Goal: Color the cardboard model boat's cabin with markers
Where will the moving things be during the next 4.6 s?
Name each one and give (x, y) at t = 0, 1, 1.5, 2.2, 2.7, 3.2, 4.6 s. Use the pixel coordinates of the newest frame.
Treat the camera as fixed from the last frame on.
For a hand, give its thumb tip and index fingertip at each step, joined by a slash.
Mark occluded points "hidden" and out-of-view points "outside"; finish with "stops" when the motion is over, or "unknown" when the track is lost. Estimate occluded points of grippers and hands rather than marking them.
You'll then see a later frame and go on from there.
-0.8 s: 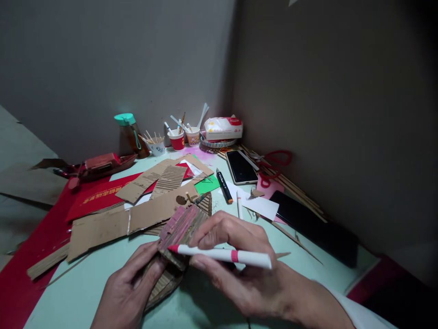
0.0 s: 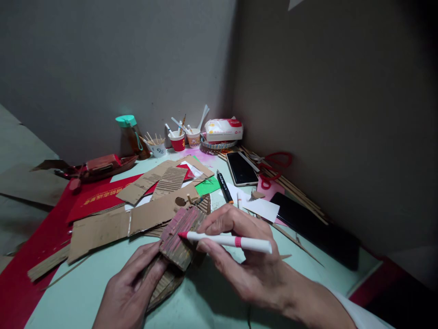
white marker with pink tip: (227, 241) (226, 247) (221, 263) (225, 250) (222, 260) (226, 253) (252, 221)
right hand: (201, 244)/(209, 250) (201, 251)/(207, 259) (190, 266)/(204, 272) (195, 258)/(205, 266) (195, 261)/(208, 270) (200, 252)/(202, 259) (225, 211)/(226, 228)

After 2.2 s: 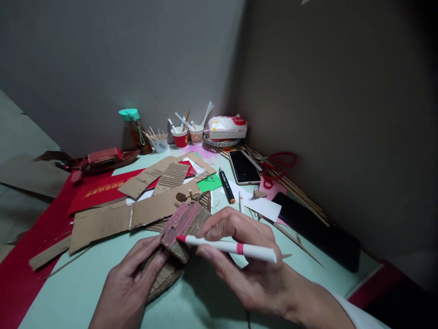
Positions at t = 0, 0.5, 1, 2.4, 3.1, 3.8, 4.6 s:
white marker with pink tip: (229, 247) (225, 256) (230, 249) (257, 219) (250, 199) (235, 229) (230, 240)
right hand: (199, 253)/(209, 262) (199, 256)/(212, 265) (204, 248)/(206, 254) (229, 208)/(230, 225) (228, 198)/(229, 198) (211, 232)/(209, 235) (204, 241)/(209, 249)

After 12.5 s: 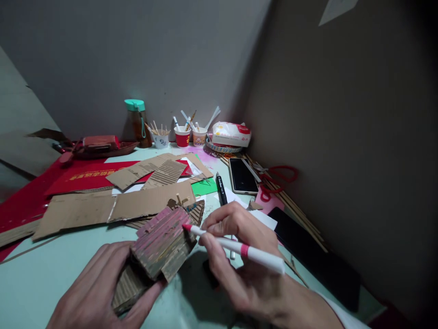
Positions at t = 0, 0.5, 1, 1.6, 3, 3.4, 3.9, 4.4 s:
white marker with pink tip: (233, 246) (232, 264) (208, 300) (222, 285) (232, 263) (203, 300) (202, 302) (215, 297)
right hand: (206, 243)/(213, 261) (201, 255)/(201, 272) (185, 277)/(190, 298) (199, 257)/(196, 278) (151, 295)/(182, 268) (178, 290)/(185, 291) (185, 281)/(183, 295) (169, 287)/(175, 287)

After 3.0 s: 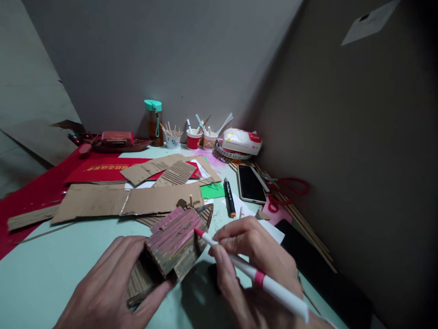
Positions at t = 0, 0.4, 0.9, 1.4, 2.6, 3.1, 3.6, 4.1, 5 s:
white marker with pink tip: (248, 270) (219, 302) (215, 305) (229, 301) (217, 302) (215, 300) (214, 298) (222, 288) (228, 286)
left hand: (163, 269)/(158, 253) (160, 271)/(156, 253) (161, 270)/(157, 252) (160, 272)/(157, 255) (161, 268)/(158, 255) (163, 269)/(157, 260) (160, 267)/(158, 254) (172, 270)/(165, 251) (159, 273)/(162, 256)
right hand: (169, 291)/(197, 268) (196, 289)/(199, 291) (196, 281)/(197, 295) (183, 285)/(190, 285) (188, 276)/(188, 292) (188, 278)/(185, 288) (189, 276)/(186, 285) (190, 274)/(189, 278) (202, 256)/(199, 266)

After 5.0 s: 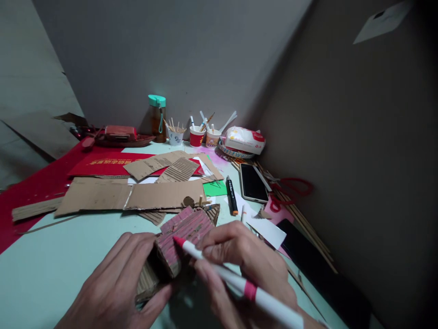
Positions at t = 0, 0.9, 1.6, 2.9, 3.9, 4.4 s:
cardboard model boat: (179, 245) hidden (173, 237) stops
white marker with pink tip: (235, 281) (254, 271) (286, 234) (223, 297) (208, 298) (217, 296)
right hand: (208, 252)/(206, 261) (223, 248)/(225, 267) (252, 219)/(250, 225) (209, 267)/(209, 286) (193, 267)/(190, 294) (174, 291)/(183, 285)

